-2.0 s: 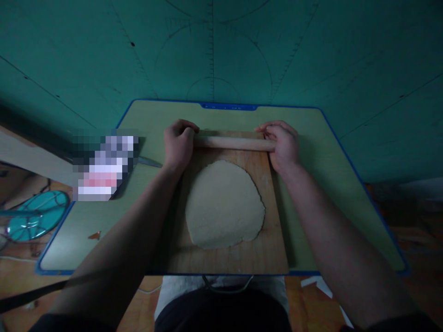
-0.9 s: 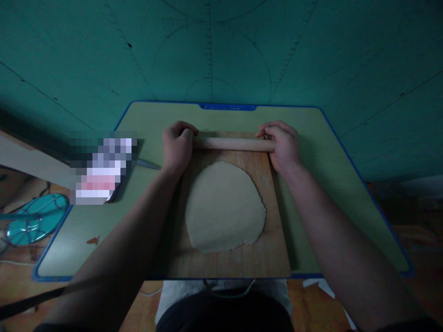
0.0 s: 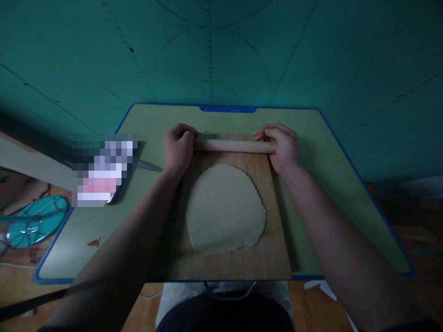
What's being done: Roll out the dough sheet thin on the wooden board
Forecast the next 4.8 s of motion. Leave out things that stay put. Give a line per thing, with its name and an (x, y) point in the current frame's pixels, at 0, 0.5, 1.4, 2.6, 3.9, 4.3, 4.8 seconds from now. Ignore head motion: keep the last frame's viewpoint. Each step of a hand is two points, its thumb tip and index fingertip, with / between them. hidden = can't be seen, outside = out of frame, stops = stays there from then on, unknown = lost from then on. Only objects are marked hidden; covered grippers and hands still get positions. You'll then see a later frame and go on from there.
left hand: (189, 137)/(197, 136) (189, 135)/(196, 134) (195, 124)/(194, 138) (194, 133)/(190, 135) (189, 134)/(183, 136) (189, 134)/(184, 136) (198, 131)/(191, 132)
right hand: (265, 128)/(263, 133) (265, 130)/(262, 133) (263, 130)/(262, 132) (263, 130)/(261, 133) (262, 132)/(259, 136) (272, 128)/(265, 133) (275, 130)/(268, 135)

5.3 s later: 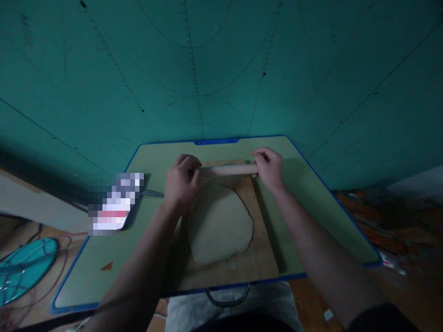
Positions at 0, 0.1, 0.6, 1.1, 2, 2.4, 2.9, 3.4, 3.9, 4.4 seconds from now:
wooden rolling pin: (224, 170) (223, 169) (223, 167) (223, 166) (229, 165) (236, 172) (242, 187) (224, 211) (221, 211) (225, 190)
left hand: (198, 168)/(201, 169) (196, 162)/(198, 165) (195, 159)/(194, 160) (191, 159)/(197, 157) (199, 167)/(206, 148) (202, 167)/(208, 154) (212, 171)/(214, 175) (206, 212)/(192, 214) (186, 208)/(186, 211) (195, 174)/(190, 180)
right hand: (255, 154)/(251, 156) (255, 153)/(251, 154) (257, 154)/(255, 150) (256, 156)/(253, 153) (258, 150)/(257, 150) (262, 164)/(263, 168) (258, 199)/(254, 194) (252, 200)/(256, 207) (253, 195)/(255, 199) (248, 168)/(249, 174)

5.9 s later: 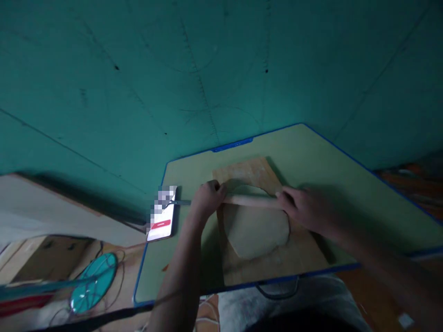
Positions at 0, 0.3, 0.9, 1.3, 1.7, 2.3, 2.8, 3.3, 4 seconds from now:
wooden rolling pin: (251, 201) (253, 202) (261, 206) (267, 217) (257, 219) (274, 206) (284, 198) (268, 212) (280, 209)
left hand: (223, 186)/(221, 197) (225, 187)/(224, 195) (229, 186)/(230, 185) (240, 186)/(243, 184) (251, 192)/(254, 183) (270, 178)/(270, 177) (281, 169)/(275, 168) (256, 189)/(261, 177) (272, 180)/(270, 166)
right hand: (277, 195)/(282, 204) (280, 195)/(287, 205) (285, 213)/(291, 210) (291, 233)/(280, 222) (264, 260)/(251, 248) (285, 230)/(259, 207) (298, 209)/(278, 196) (275, 255)/(259, 212) (293, 230)/(277, 195)

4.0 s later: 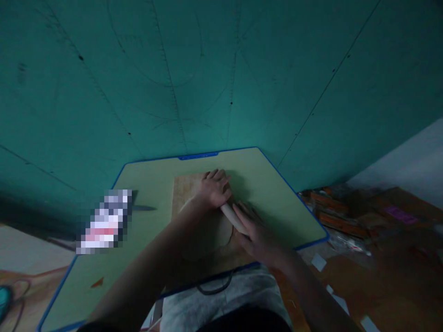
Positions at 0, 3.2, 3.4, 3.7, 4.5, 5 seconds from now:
wooden rolling pin: (231, 216) (227, 219) (229, 221) (227, 220) (226, 219) (223, 220)
left hand: (228, 190)/(229, 178) (217, 198)/(219, 193) (217, 198)/(219, 193) (216, 198)/(218, 192) (216, 197)/(217, 193) (214, 199)/(212, 197)

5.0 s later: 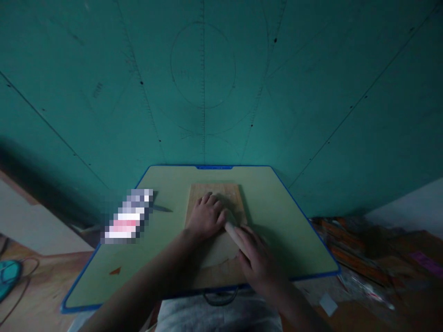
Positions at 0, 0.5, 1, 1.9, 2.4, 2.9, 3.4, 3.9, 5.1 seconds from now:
wooden rolling pin: (232, 232) (237, 229) (229, 231) (226, 219) (223, 197) (200, 178) stops
left hand: (226, 210)/(223, 208) (233, 209)/(228, 202) (220, 215)/(222, 204) (219, 224)/(213, 206) (210, 201)/(206, 198) (193, 186)/(190, 198) stops
right hand: (243, 249)/(232, 227) (245, 240)/(238, 220) (239, 253)/(234, 228) (238, 206)/(239, 200) (247, 193)/(240, 189) (243, 213)/(231, 213) (241, 217)/(226, 210) (242, 217)/(227, 211) (238, 217)/(227, 214)

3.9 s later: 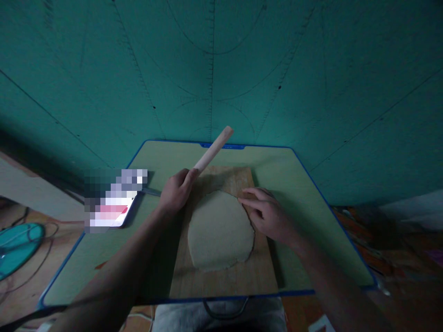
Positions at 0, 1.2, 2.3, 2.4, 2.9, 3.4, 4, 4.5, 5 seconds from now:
right hand: (253, 208)/(236, 200) (249, 208)/(235, 203) (250, 208)/(238, 206) (255, 204)/(239, 199) (246, 200)/(234, 201) (251, 207)/(235, 197) stops

